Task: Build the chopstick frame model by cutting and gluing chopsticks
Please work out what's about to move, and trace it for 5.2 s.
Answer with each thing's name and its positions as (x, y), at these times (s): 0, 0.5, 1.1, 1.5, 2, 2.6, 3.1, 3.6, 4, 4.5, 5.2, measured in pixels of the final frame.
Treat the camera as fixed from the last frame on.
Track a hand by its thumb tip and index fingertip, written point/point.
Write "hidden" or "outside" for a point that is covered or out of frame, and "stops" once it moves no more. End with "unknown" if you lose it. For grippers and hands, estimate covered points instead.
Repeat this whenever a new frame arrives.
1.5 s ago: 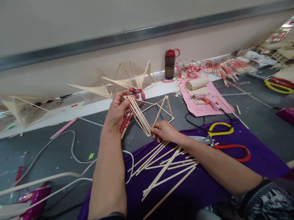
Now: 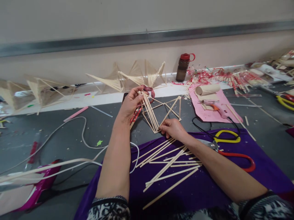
left hand: (145, 96)/(144, 90) (145, 95)/(144, 89) (144, 95)/(144, 90) (144, 95)/(144, 89) (145, 96)/(145, 90) (136, 88)/(144, 94) (142, 93)/(143, 94) (142, 94)/(142, 94) (143, 94)/(142, 94) (142, 94)/(141, 93) (128, 86)/(131, 96)
right hand: (160, 127)/(161, 131) (161, 128)/(161, 131) (165, 127)/(164, 130) (168, 125)/(164, 126) (166, 125)/(163, 125) (167, 124)/(163, 125) (167, 125)/(164, 126) (165, 122)/(161, 119) (166, 118)/(162, 118) stops

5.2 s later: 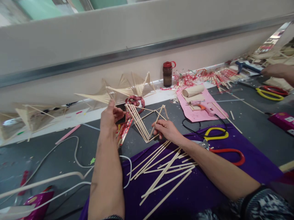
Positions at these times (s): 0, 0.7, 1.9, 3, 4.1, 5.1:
wooden chopstick frame model: (146, 123) (146, 123) (142, 114) (142, 114) (142, 122) (145, 120)
left hand: (114, 101)/(119, 110) (118, 103)/(118, 103) (162, 134)/(163, 122) (128, 125)/(122, 116) (139, 127)/(139, 124) (137, 125)/(140, 125)
right hand: (155, 126)/(152, 128) (156, 126)/(154, 128) (165, 137)/(158, 128) (193, 80)/(192, 82) (143, 112)/(140, 112) (160, 95)/(156, 93)

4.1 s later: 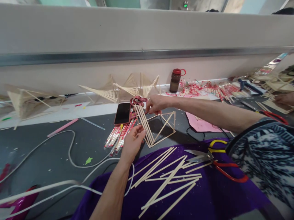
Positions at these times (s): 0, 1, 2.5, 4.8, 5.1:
right hand: (151, 114)/(148, 115) (168, 100)/(164, 97) unknown

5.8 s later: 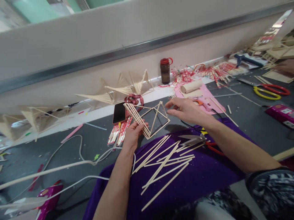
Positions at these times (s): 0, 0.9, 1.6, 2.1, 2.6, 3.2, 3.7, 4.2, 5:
pink hot glue gun: (203, 103) (203, 103) (203, 103) (203, 103) (203, 103) (204, 95) (206, 89) (212, 83) (196, 95)
left hand: (145, 124)/(145, 121) (143, 124)/(143, 122) (147, 131)/(146, 125) (148, 131)/(147, 126) (146, 128)/(146, 126) (144, 125)/(144, 124) stops
right hand: (169, 112)/(166, 109) (160, 108)/(156, 104) (157, 128)/(153, 128) (158, 138)/(158, 140) (193, 110)/(191, 112) (209, 99)/(210, 102) (211, 96)/(212, 93) (212, 95)/(213, 89) (207, 107)/(198, 102)

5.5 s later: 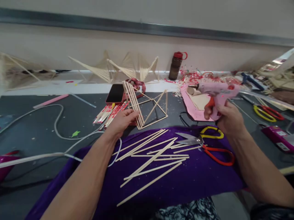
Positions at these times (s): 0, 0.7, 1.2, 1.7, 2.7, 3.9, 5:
pink hot glue gun: (218, 94) (162, 128) (160, 130) (158, 130) (156, 131) (151, 134) (153, 133)
left hand: (142, 112)/(142, 116) (143, 119)/(144, 115) (141, 118)/(143, 116) stops
right hand: (215, 108)/(211, 107) (171, 140)/(168, 142) (169, 142)/(166, 138) (166, 140)/(168, 140) (166, 142)/(164, 140) (164, 141)/(158, 130) (165, 141)/(161, 134)

